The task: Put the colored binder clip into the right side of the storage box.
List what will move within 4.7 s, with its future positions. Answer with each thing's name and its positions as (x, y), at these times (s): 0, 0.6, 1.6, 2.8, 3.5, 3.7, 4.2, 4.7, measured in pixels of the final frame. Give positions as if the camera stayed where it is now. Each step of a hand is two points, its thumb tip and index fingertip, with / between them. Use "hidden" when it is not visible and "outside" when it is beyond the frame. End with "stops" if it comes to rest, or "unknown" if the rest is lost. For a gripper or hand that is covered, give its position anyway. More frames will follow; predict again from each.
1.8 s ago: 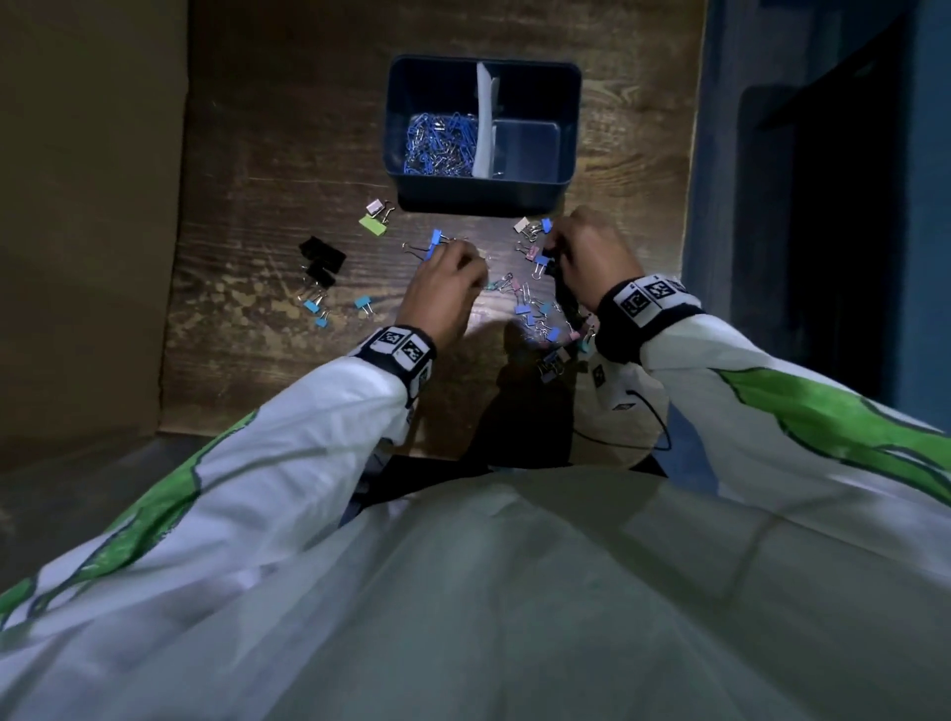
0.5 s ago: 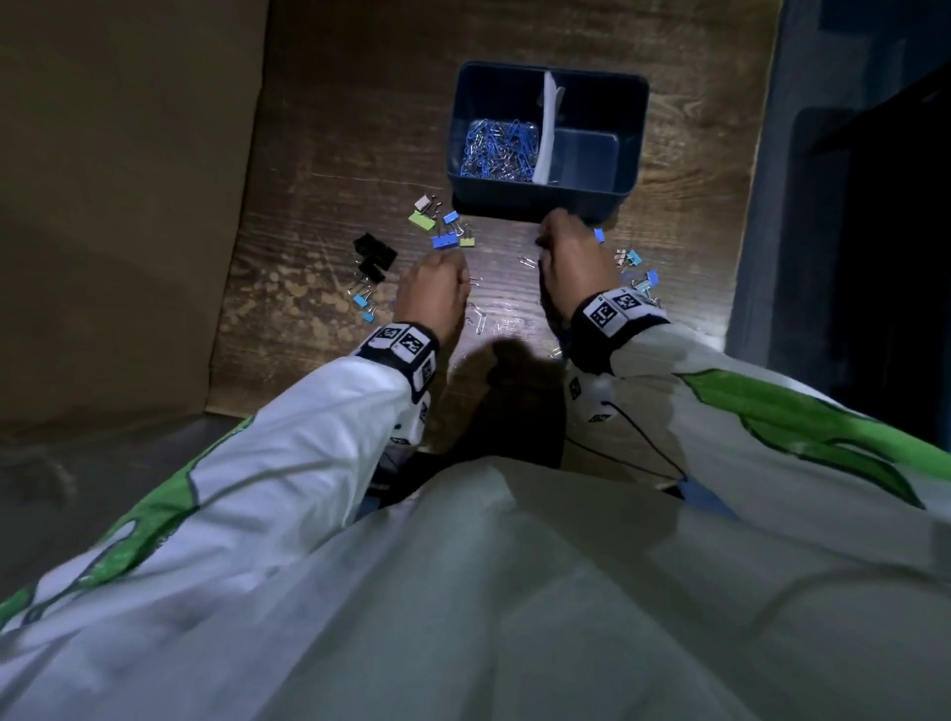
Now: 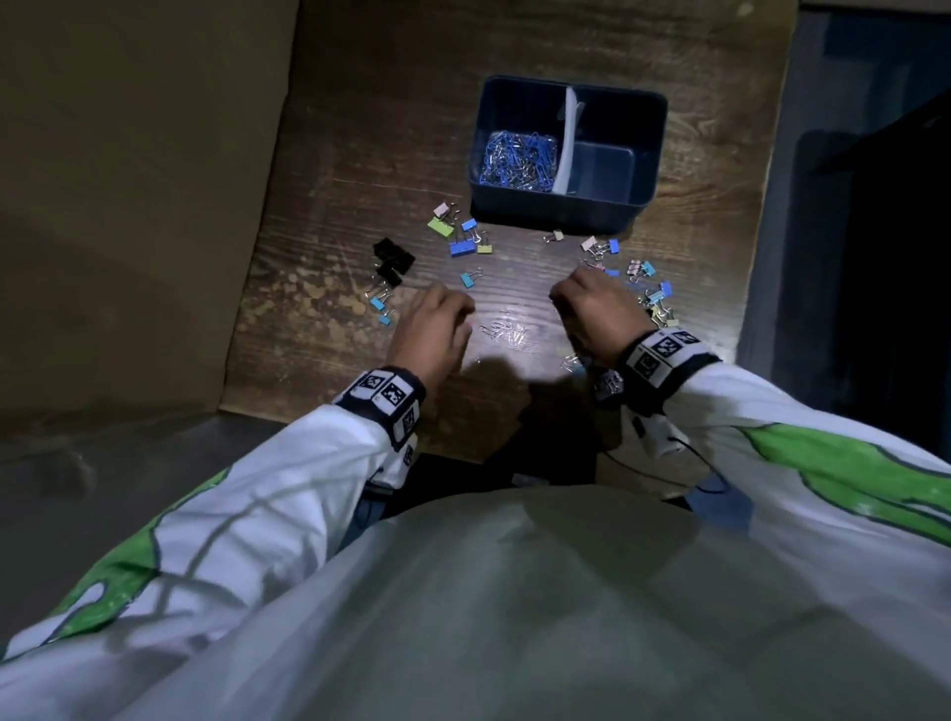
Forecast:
bunch of silver paper clips: (502, 332) (502, 332) (502, 332) (506, 170) hidden hidden hidden hidden
left hand: (465, 320)/(469, 304) (445, 223)/(444, 222) (464, 369)/(456, 352) (512, 178)/(513, 182) (569, 359)/(560, 337) (602, 368)/(593, 330) (515, 312)/(519, 305) (502, 336)/(511, 313)
right hand: (570, 310)/(561, 304) (563, 322)/(567, 319) (520, 342)/(517, 336) (546, 342)/(544, 327) (561, 149)/(549, 139) (613, 255)/(604, 254) (643, 326)/(627, 310) (638, 324)/(634, 319)

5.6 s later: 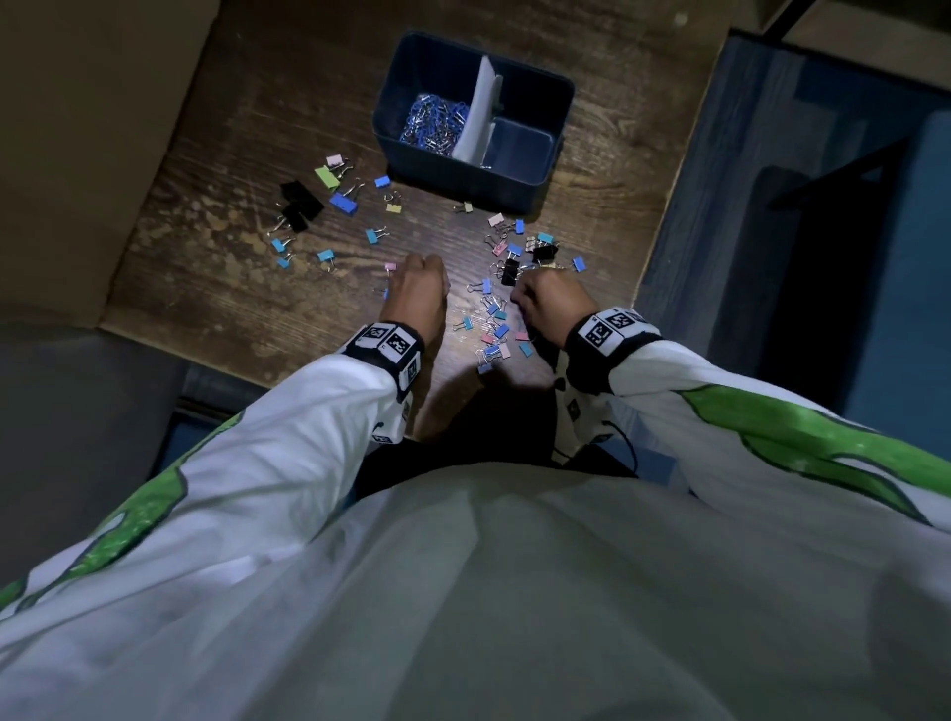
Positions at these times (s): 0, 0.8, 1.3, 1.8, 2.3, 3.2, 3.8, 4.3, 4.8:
left hand: (426, 293)/(441, 286) (416, 278)/(416, 272) (427, 306)/(425, 304) (423, 302)/(423, 296) (408, 262)/(411, 265) (483, 359)/(484, 341) (495, 351)/(475, 336) (494, 346)/(490, 331) (458, 324)/(459, 318)
right hand: (527, 296)/(519, 305) (491, 294)/(500, 294) (490, 300)/(478, 282) (474, 268)/(463, 262) (469, 237)/(465, 240) (540, 360)/(542, 321) (515, 341)/(511, 318) (521, 336)/(517, 318) (530, 324)/(531, 317)

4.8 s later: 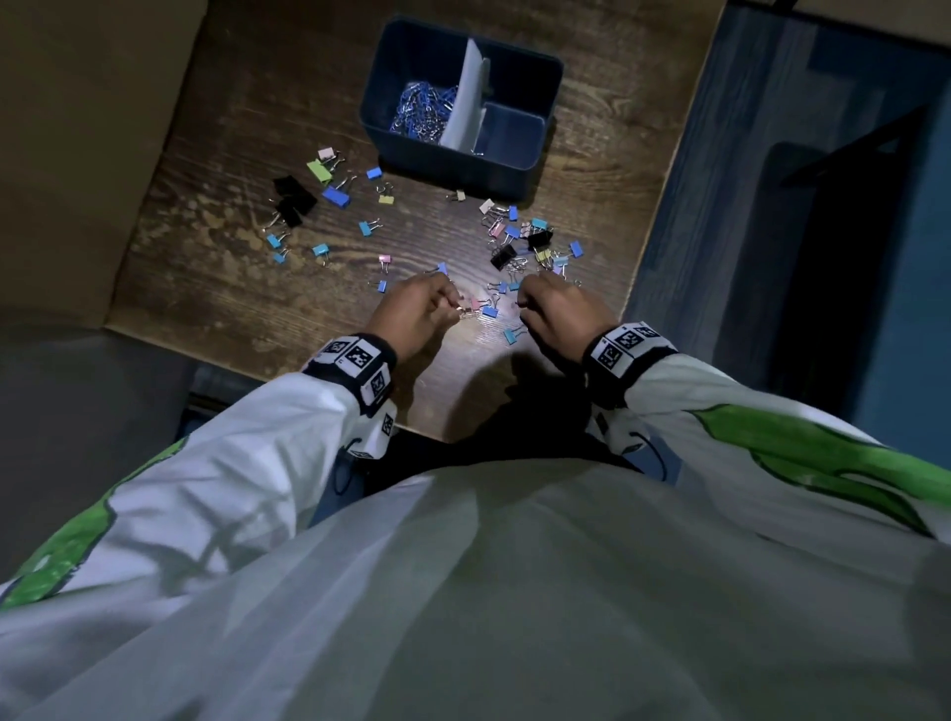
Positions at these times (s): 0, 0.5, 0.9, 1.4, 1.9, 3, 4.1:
medium black binder clip: (502, 256) (502, 256) (502, 256) (485, 257) (470, 258) hidden (421, 254)
medium black binder clip: (539, 238) (538, 229) (538, 229) (539, 232) (541, 234) (553, 217) (553, 217)
left hand: (453, 314)/(454, 307) (442, 282)/(433, 280) (451, 311)/(455, 311) (391, 96)/(398, 88) (455, 269)/(466, 253) (485, 223)/(490, 209) (412, 85)/(418, 86)
right hand: (525, 312)/(527, 304) (522, 270)/(526, 265) (546, 275)/(535, 264) (433, 87)/(424, 79) (552, 248)/(538, 242) (526, 253)/(526, 250) (480, 171)/(473, 169)

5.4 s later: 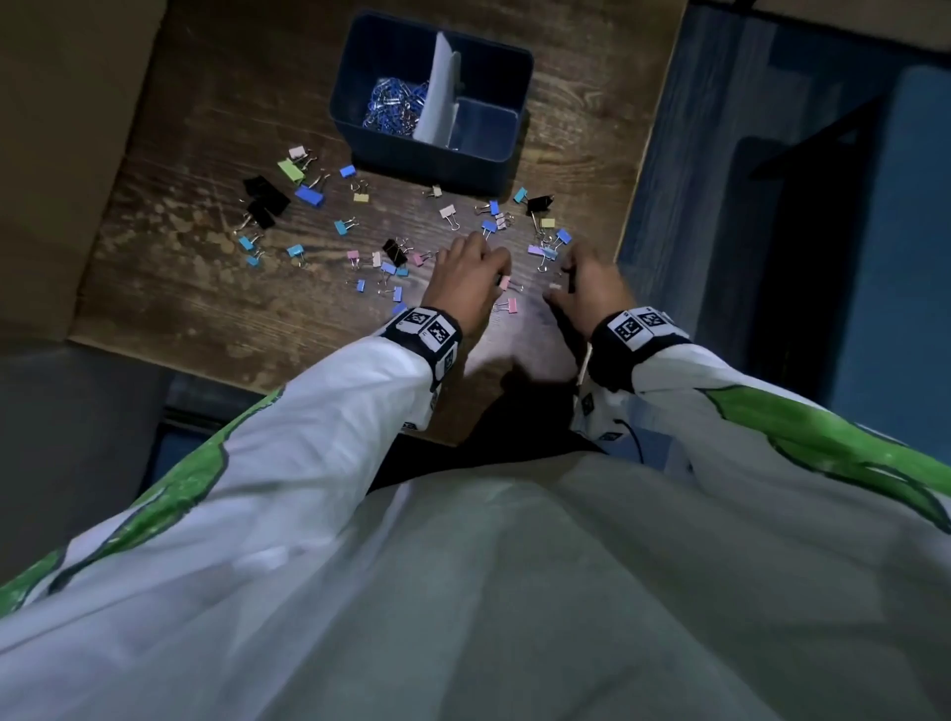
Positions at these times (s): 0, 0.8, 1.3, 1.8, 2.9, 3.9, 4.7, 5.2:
large lime green binder clip: (291, 170) (291, 170) (291, 170) (291, 170) (291, 170) (291, 170) (338, 143) (377, 121)
large black binder clip: (266, 193) (266, 193) (266, 193) (266, 193) hidden (393, 183) (498, 111) hidden
medium black binder clip: (394, 251) (381, 242) (374, 237) (370, 226) (446, 127) (446, 127) hidden hidden
left hand: (495, 287)/(503, 267) (386, 238)/(381, 231) (411, 300)/(400, 258) (417, 288)/(413, 242) (296, 136)/(258, 83) (380, 190)/(378, 162) (313, 204)/(319, 173) (390, 129)/(394, 106)
right hand: (552, 288)/(564, 271) (534, 257)/(532, 244) (474, 280)/(466, 257) (447, 280)/(464, 222) (474, 162)/(471, 154) (472, 253)/(462, 245) (408, 238)/(395, 174) (470, 135)/(456, 125)

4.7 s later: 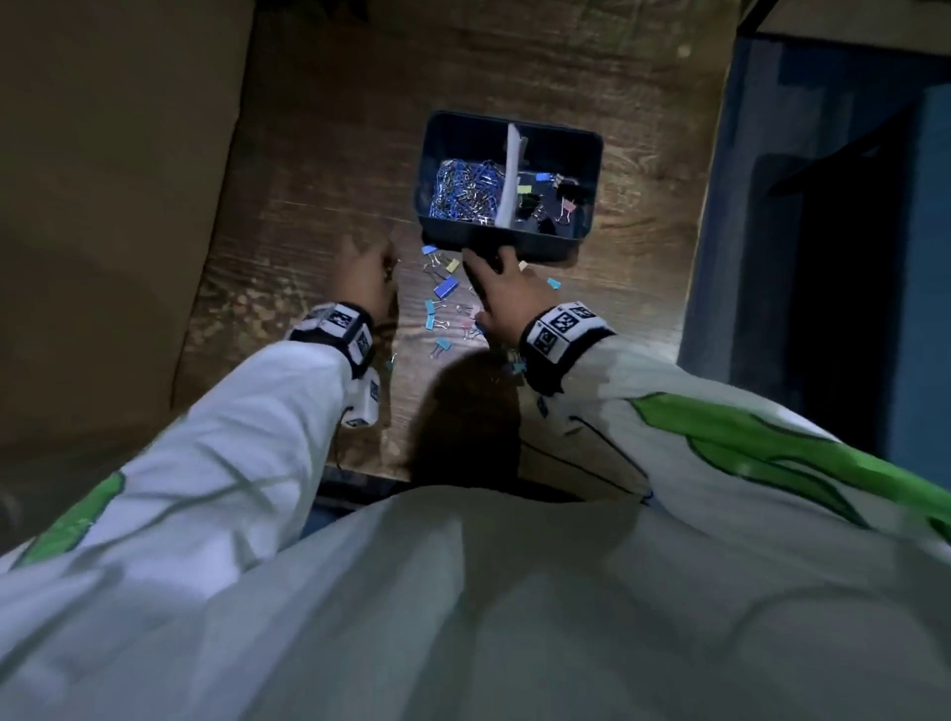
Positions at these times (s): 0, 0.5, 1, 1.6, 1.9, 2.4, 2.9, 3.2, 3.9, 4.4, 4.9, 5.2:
large lime green binder clip: (428, 237) (473, 223) (571, 219) stops
large blue binder clip: (446, 287) (446, 287) (446, 287) (446, 287) (446, 287) (448, 286) (448, 286) (471, 272) (521, 241) (554, 220) stops
small yellow binder clip: (452, 265) (452, 265) (452, 265) (452, 265) (452, 265) (453, 265) (454, 266) (476, 315) (481, 310) (485, 307) hidden hidden
left hand: (390, 286)/(393, 256) (485, 229)/(488, 209) (442, 410)/(442, 360) (505, 364)/(513, 341) (492, 333)/(494, 328) (536, 171)/(544, 155) (453, 341)/(452, 260) (475, 333)/(476, 310) (516, 214)/(513, 174) (426, 349)/(430, 344) (535, 236)/(537, 237) (520, 300)/(529, 280)
right hand: (487, 314)/(471, 256) (559, 227)/(549, 221) (559, 376)/(556, 314) (545, 359)/(540, 342) (553, 336)/(553, 332) (577, 182)/(575, 159) (503, 356)/(512, 298) (510, 353)/(524, 327) (572, 212)/(572, 185) (534, 360)/(529, 311) (536, 329)/(543, 308) (559, 311)/(568, 306)

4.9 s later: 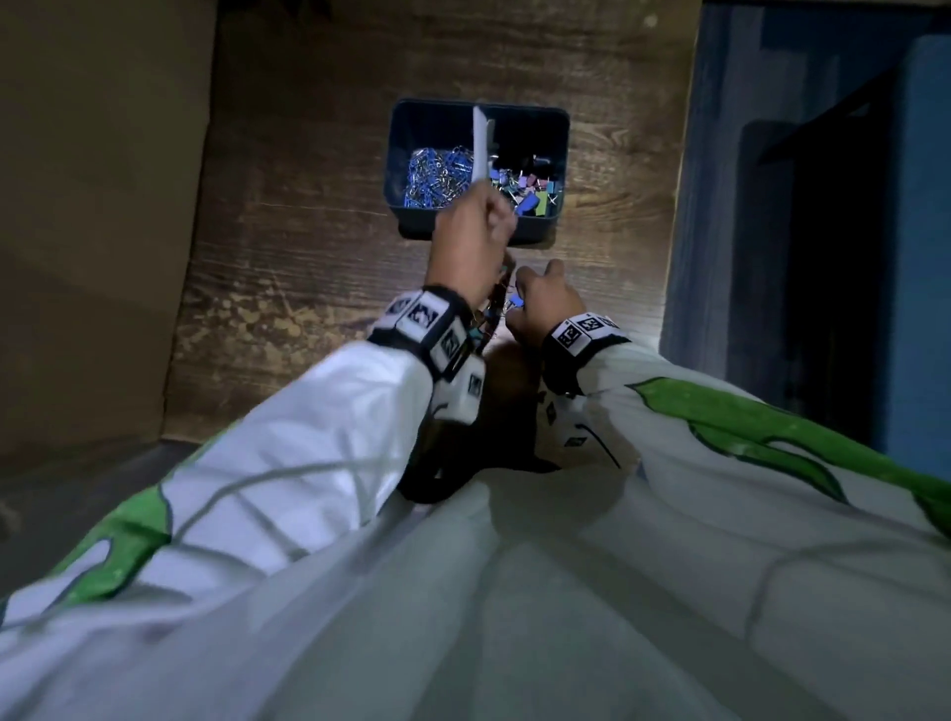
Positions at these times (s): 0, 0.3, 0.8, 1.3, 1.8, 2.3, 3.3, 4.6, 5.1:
left hand: (504, 218)/(506, 219) (497, 284)/(506, 264) (498, 289)/(498, 277) (518, 168)/(518, 150) (483, 334)/(471, 302) (457, 327)/(465, 309) (434, 245)/(446, 240) (466, 358)/(455, 339) (446, 361)/(446, 347)
right hand: (517, 313)/(523, 292) (538, 293)/(546, 287) (534, 264)/(546, 245) (496, 342)/(515, 300) (547, 236)/(551, 224) (479, 330)/(487, 283) (534, 212)/(533, 203) (519, 210)/(505, 213) (484, 328)/(475, 318)

